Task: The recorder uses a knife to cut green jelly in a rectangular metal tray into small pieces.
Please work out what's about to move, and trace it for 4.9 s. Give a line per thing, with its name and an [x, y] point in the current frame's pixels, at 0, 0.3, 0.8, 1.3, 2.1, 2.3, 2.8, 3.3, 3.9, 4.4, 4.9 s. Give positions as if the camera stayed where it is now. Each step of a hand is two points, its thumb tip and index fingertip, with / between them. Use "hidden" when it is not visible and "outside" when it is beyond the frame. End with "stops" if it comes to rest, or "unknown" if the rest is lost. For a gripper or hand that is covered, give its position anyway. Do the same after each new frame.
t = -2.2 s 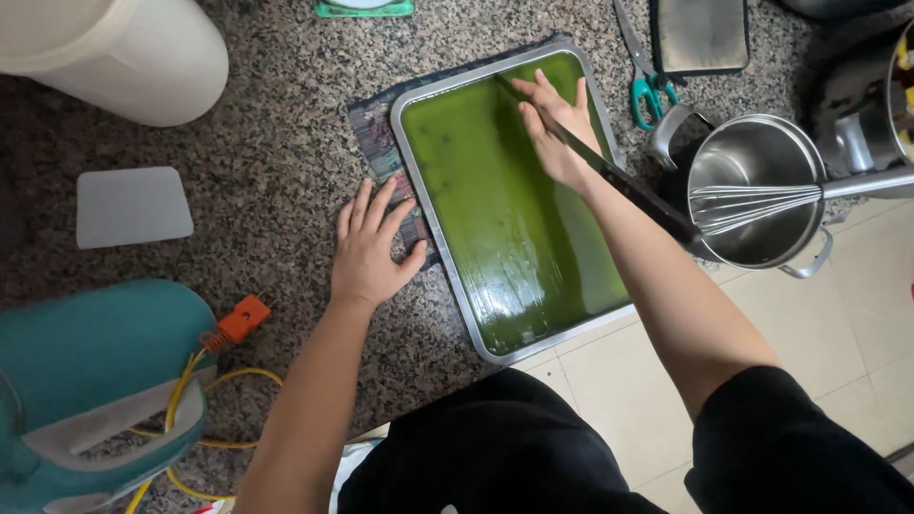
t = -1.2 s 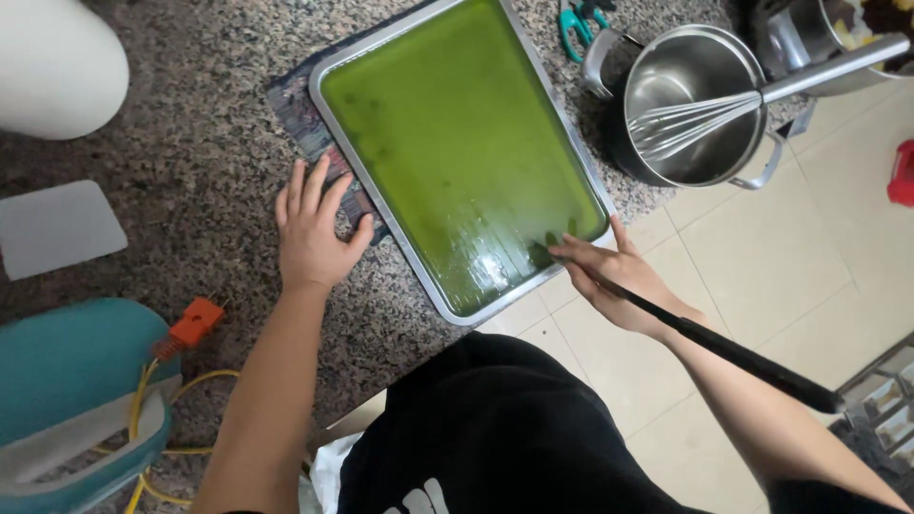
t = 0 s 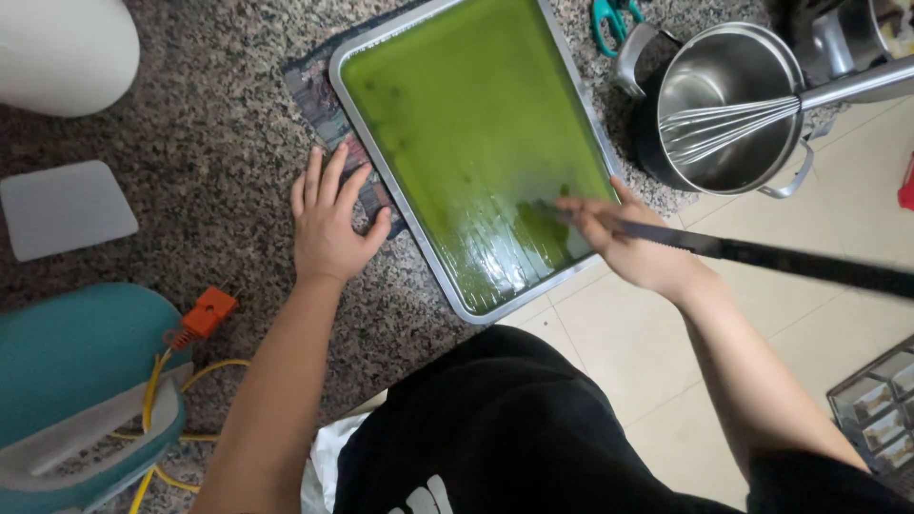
long black-handled knife: [714, 247] [620, 160] [565, 99] [647, 250] [615, 157] [575, 111] [570, 100] [689, 266] [698, 214] [571, 69] [629, 170]
right hand: [578, 219]/[554, 212] [524, 90]/[510, 61] [481, 49]/[469, 29] [557, 194]/[538, 173] [522, 87]/[506, 61] [488, 50]/[474, 23] [493, 60]/[476, 36] [588, 219]/[567, 197] [574, 162]/[551, 136] [487, 23]/[479, 9] [535, 135]/[522, 115]

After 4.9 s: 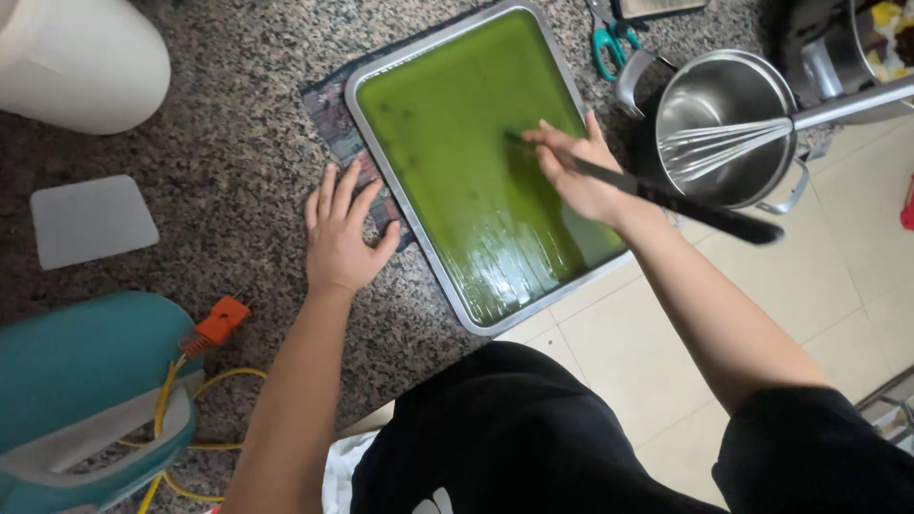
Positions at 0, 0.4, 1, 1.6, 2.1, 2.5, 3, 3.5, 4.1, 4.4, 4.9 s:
long black-handled knife: [634, 186] [686, 316] [651, 303] [663, 331] [661, 332] [573, 205] [547, 141] [598, 240] [639, 260] [576, 129] [588, 145]
metal tray of green jelly: [486, 168] [486, 168] [480, 165] [474, 168] [459, 181] stops
left hand: [392, 224]/[378, 182] [391, 223]/[376, 183] [396, 194]/[372, 194] [380, 186]/[366, 192] [360, 219]/[340, 180] [360, 213]/[360, 181] stops
right hand: [542, 153]/[529, 134] [591, 265]/[574, 252] [582, 248]/[567, 227] [588, 288]/[571, 273] [569, 250]/[555, 225] [513, 120]/[512, 89] [485, 78]/[478, 60] [522, 187]/[510, 173] [544, 182]/[531, 159] [504, 74]/[500, 50] [510, 104]/[501, 88]

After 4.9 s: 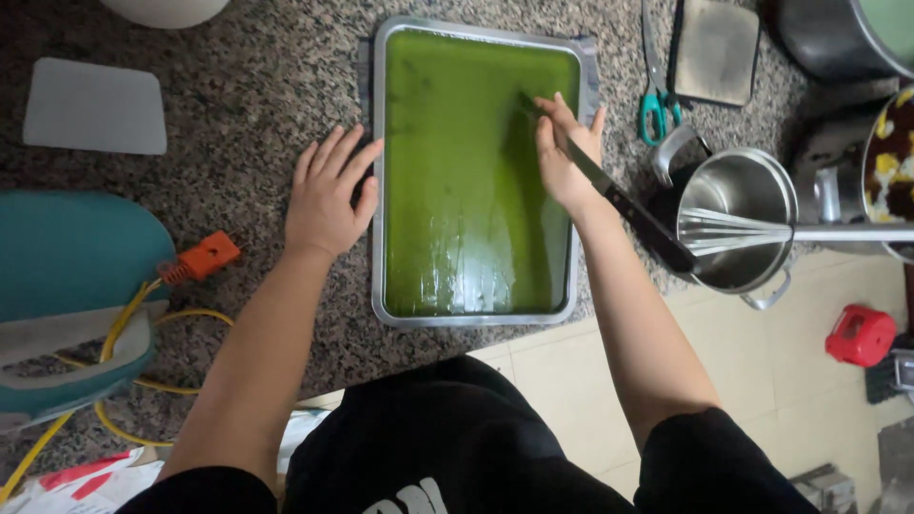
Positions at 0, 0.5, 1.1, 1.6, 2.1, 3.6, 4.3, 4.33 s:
long black-handled knife: [606, 184] [629, 398] [622, 217] [602, 155] [639, 335] [623, 228] [666, 316] [660, 304]
right hand: [546, 122]/[541, 104] [544, 321]/[533, 302] [571, 127]/[570, 101] [548, 90]/[544, 71] [555, 263]/[546, 243] [556, 171]/[547, 162] [589, 224]/[577, 204] [589, 208]/[579, 187]

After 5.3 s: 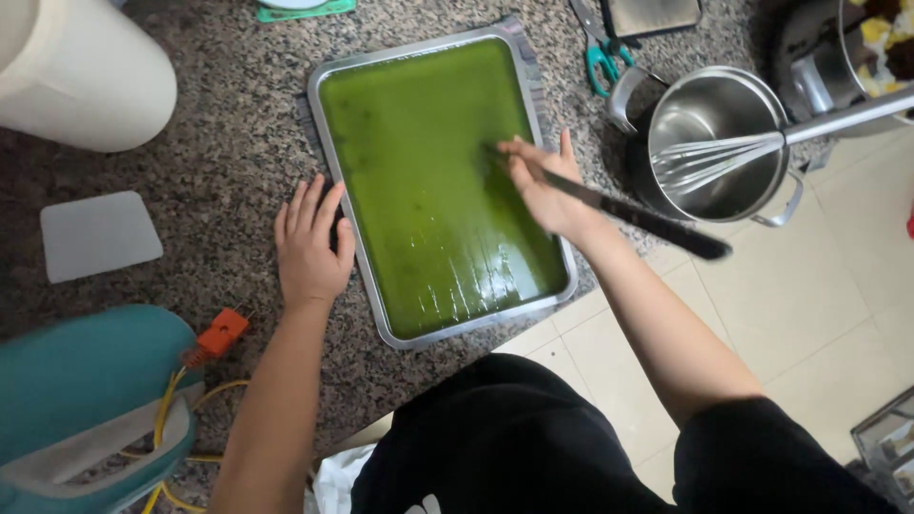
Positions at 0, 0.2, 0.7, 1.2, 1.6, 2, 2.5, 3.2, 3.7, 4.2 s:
long black-handled knife: [603, 203] [624, 278] [684, 310] [565, 136] [572, 163] [627, 334] [663, 298] [568, 147] [645, 340] [650, 263]
right hand: [519, 161]/[505, 148] [538, 230]/[523, 214] [558, 263]/[544, 257] [495, 73]/[487, 51] [507, 116]/[497, 101] [550, 260]/[534, 250] [559, 220]/[545, 200] [505, 87]/[497, 67] [561, 285]/[545, 265] [562, 171]/[551, 147]

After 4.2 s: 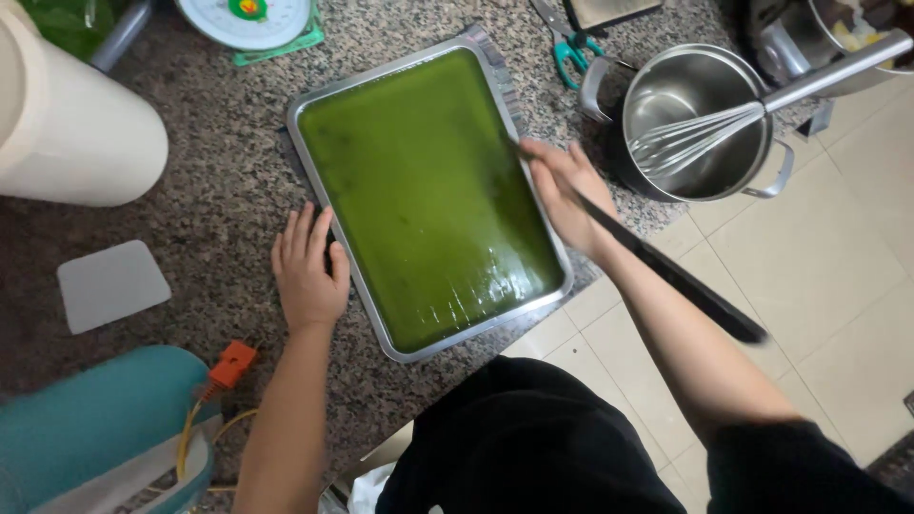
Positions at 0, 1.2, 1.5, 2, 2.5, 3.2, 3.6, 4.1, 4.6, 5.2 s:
long black-handled knife: [637, 247] [675, 335] [659, 264] [552, 121] [623, 223] [702, 245] [574, 111] [600, 172] [690, 268] [592, 124]
right hand: [536, 166]/[523, 143] [566, 303]/[547, 286] [549, 192]/[534, 172] [479, 73]/[472, 55] [536, 183]/[525, 172] [568, 194]/[551, 183] [492, 64]/[485, 47] [517, 132]/[506, 119] [586, 275]/[567, 262] [506, 74]/[498, 54]

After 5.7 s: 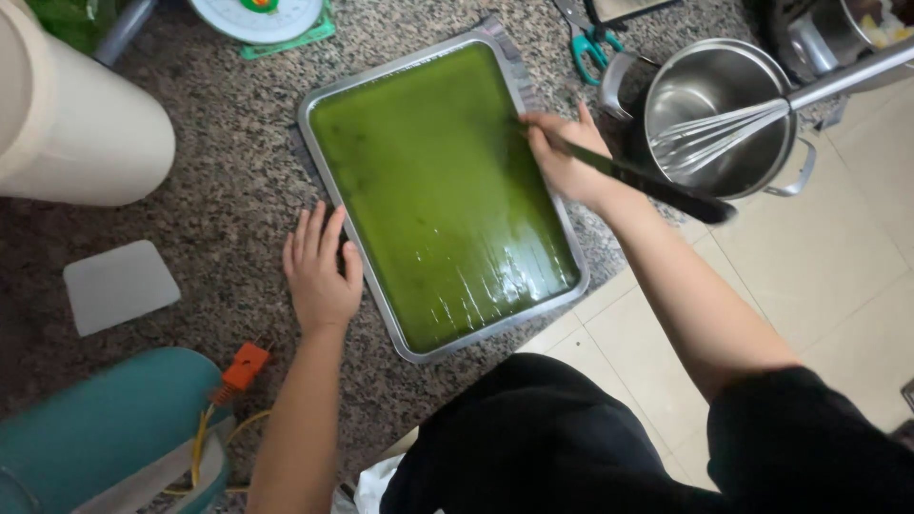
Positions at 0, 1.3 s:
long black-handled knife: [617, 170] [711, 347]
right hand: [534, 130]/[524, 119] [597, 295]/[581, 276]

